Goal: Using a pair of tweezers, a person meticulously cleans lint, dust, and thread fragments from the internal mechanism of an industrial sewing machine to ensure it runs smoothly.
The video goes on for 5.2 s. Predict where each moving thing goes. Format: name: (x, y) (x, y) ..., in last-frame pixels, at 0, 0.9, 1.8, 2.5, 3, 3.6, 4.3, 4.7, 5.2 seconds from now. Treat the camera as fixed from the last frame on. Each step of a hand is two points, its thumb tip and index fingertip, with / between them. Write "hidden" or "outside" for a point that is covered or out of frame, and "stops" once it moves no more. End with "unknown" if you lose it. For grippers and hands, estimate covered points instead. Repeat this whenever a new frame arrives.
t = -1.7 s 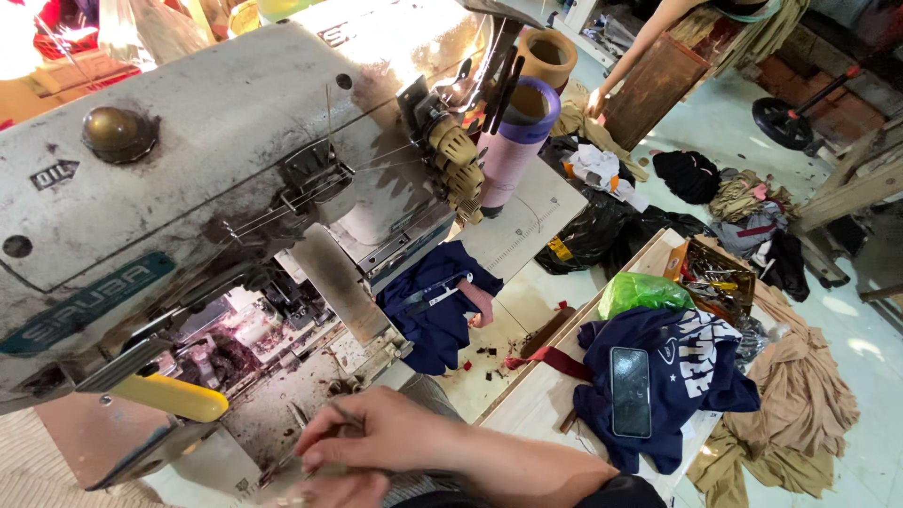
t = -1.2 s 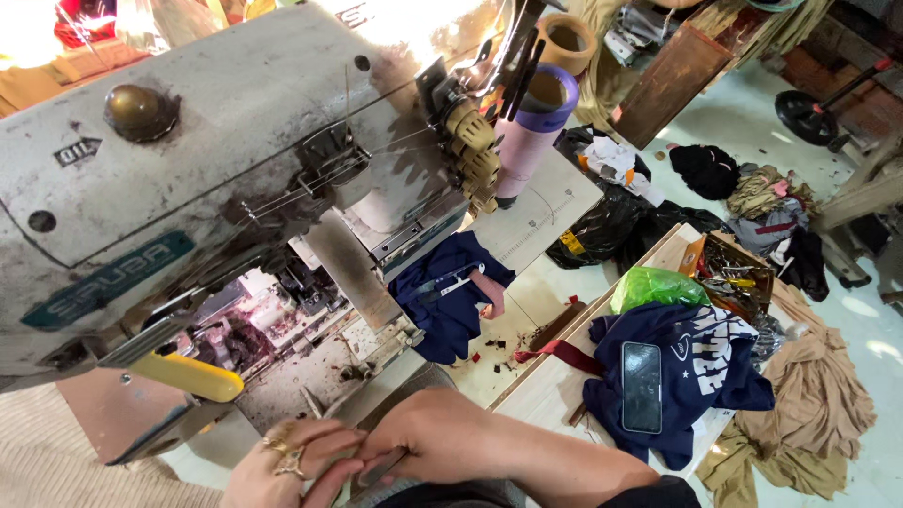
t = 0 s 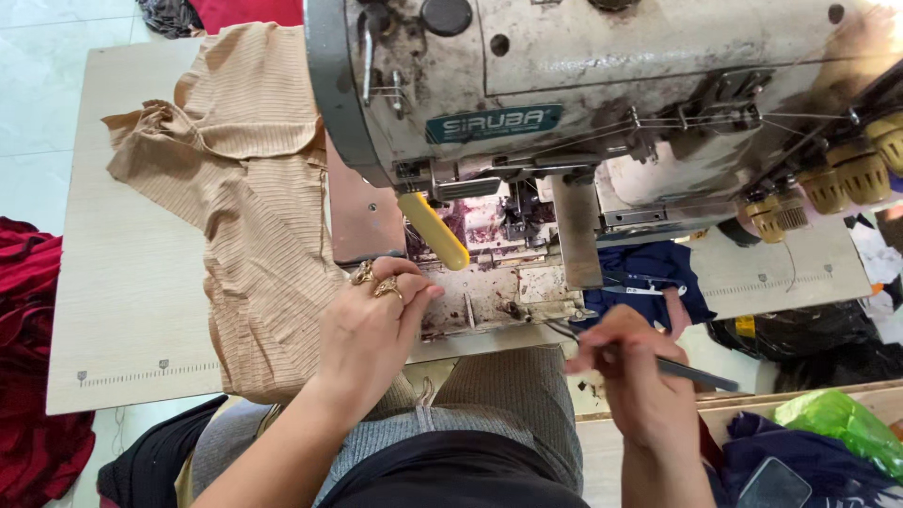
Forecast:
metal tweezers: (646, 360) (538, 354) (547, 281) (541, 293) (517, 322) (508, 319) hidden hidden hidden
left hand: (433, 286)/(422, 291) (450, 283)/(445, 295) (400, 264)/(396, 243) (456, 270)/(439, 276) (442, 266)/(427, 270) (442, 270)/(429, 273) (389, 219)/(374, 221) (355, 205)/(341, 216) (373, 208)/(357, 215)
right hand: (636, 335)/(587, 342) (511, 339)/(506, 325) (524, 284)/(524, 269) (508, 296)/(501, 279) (485, 312)/(485, 293) (480, 307)/(478, 294) (515, 180)/(509, 186) (528, 188)/(523, 190) (524, 198)/(520, 199)

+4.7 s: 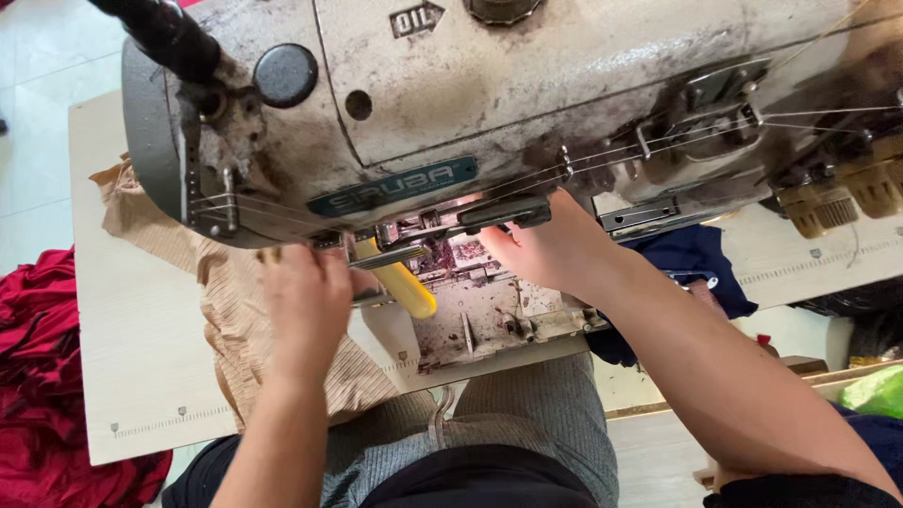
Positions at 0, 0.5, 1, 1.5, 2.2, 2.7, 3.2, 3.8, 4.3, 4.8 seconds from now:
left hand: (324, 246)/(310, 260) (341, 247)/(327, 255) (341, 243)/(329, 250) (340, 245)/(330, 252) (343, 244)/(331, 253) (344, 243)/(331, 258) (343, 245)/(330, 254) (347, 246)/(332, 250) (344, 240)/(333, 256) (350, 249)/(336, 263)

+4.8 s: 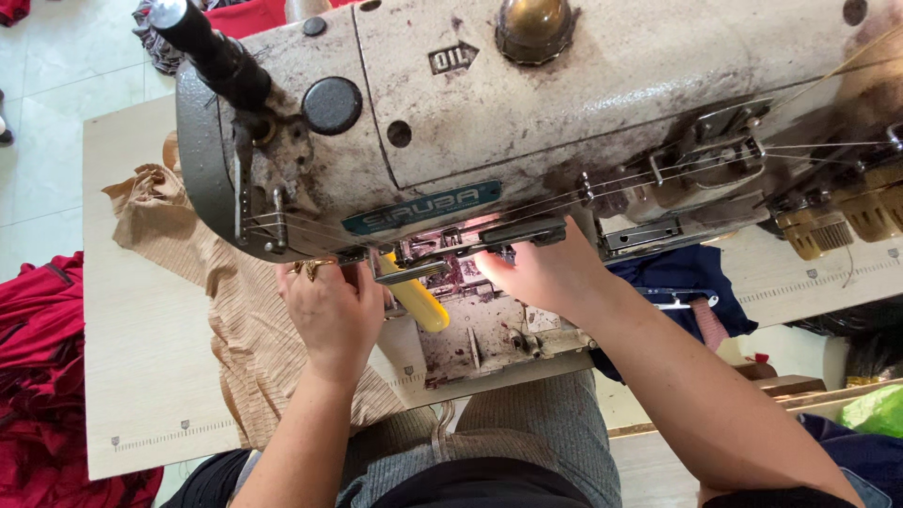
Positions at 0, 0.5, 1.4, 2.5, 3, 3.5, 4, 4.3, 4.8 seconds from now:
metal tweezers: (494, 251) (498, 247) (498, 246) (499, 248) (502, 252) (485, 267) (538, 232) (535, 241) (498, 251)
left hand: (363, 263)/(349, 276) (361, 265)/(346, 273) (363, 266)/(346, 274) (365, 266)/(345, 269) (363, 268)/(346, 274) (393, 295)/(358, 296) (390, 317)/(399, 319) (391, 319)/(393, 321) (370, 276)/(363, 284)
right hand: (503, 244)/(494, 236) (503, 238)/(493, 232) (508, 247)/(497, 242) (500, 246)/(489, 242) (500, 249)/(489, 245) (513, 260)/(500, 265) (529, 262)/(525, 268) (529, 253)/(531, 258) (483, 257)/(493, 250)

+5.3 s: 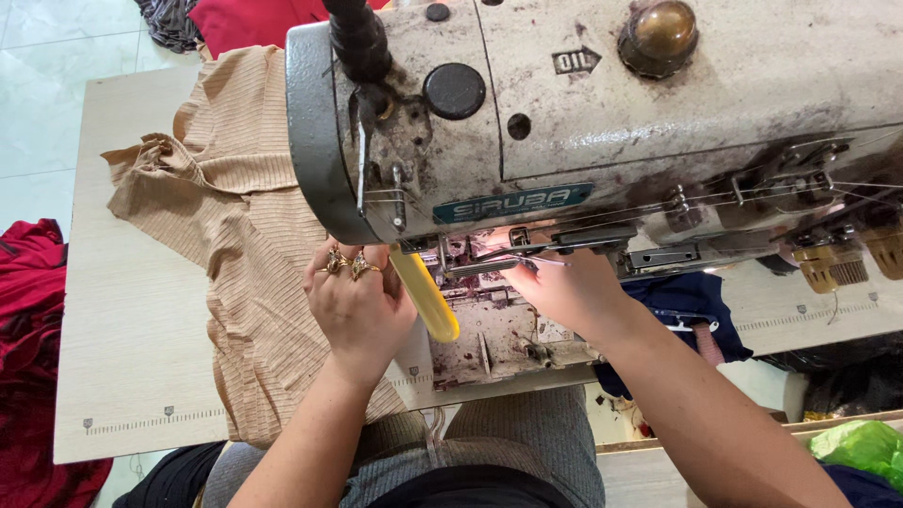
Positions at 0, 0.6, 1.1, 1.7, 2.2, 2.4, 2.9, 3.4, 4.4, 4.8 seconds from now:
metal tweezers: (522, 257) (523, 254) (520, 255) (523, 252) (518, 255) (521, 253) (523, 253) (521, 253) (528, 264) (516, 274)
right hand: (513, 264)/(523, 265) (516, 260)/(526, 255) (519, 259)/(529, 260) (525, 262)/(529, 258) (510, 254)/(521, 257) (528, 260)/(538, 265) (524, 260)/(530, 263) (534, 263)/(539, 268) (498, 259)/(519, 279) (496, 264)/(509, 276)

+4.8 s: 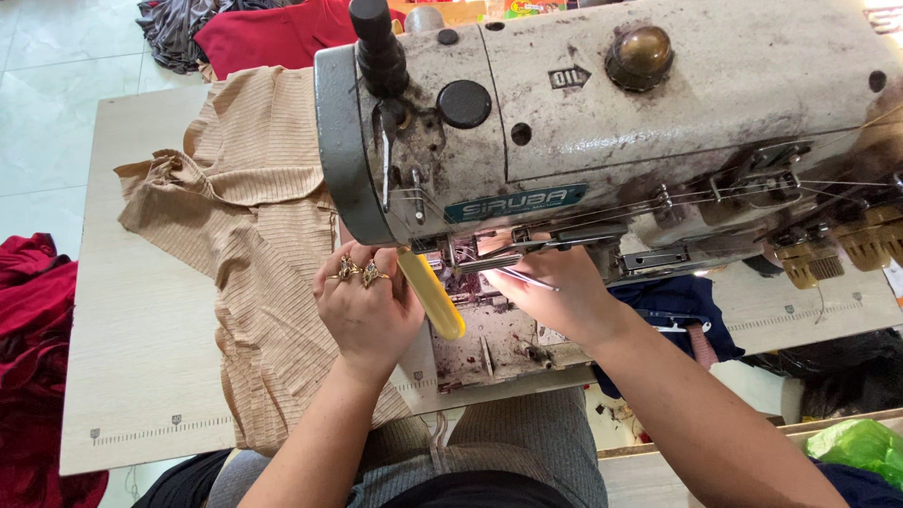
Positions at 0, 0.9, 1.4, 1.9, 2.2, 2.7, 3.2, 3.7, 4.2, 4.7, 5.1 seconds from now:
metal tweezers: (516, 275) (511, 285) (515, 281) (516, 279) (518, 279) (501, 261) (477, 292) (476, 288) (471, 284) (470, 285) (485, 295)
right hand: (498, 266)/(510, 277) (501, 274)/(507, 277) (517, 270)/(516, 277) (513, 269)/(506, 271) (522, 267)/(510, 268) (504, 273)/(508, 286) (475, 259)/(468, 254) (463, 255)/(460, 242) (458, 243)/(457, 233) (463, 250)/(455, 243) (507, 279)/(506, 275)

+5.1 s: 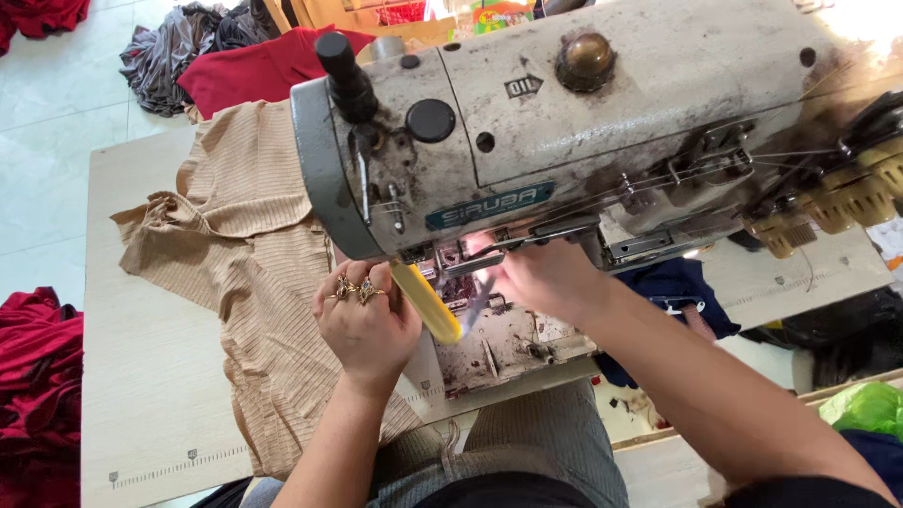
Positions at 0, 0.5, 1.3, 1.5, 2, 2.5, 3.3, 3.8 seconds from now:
metal tweezers: (481, 298) (532, 412) (573, 411) (618, 423) (711, 385) (666, 393) (544, 380) (530, 364)
left hand: (392, 288)/(393, 284) (488, 338)/(492, 317) (528, 400)/(533, 391) (477, 379)/(475, 374) (356, 341)/(351, 346) (413, 354)/(402, 360) (438, 343)/(431, 358) (440, 336)/(422, 331)
right hand: (500, 280)/(499, 276) (516, 365)/(514, 366) (547, 423)/(543, 428) (584, 430)/(573, 430) (691, 406)/(651, 412) (618, 397)/(599, 385) (503, 371)/(499, 362) (499, 362)/(494, 354)

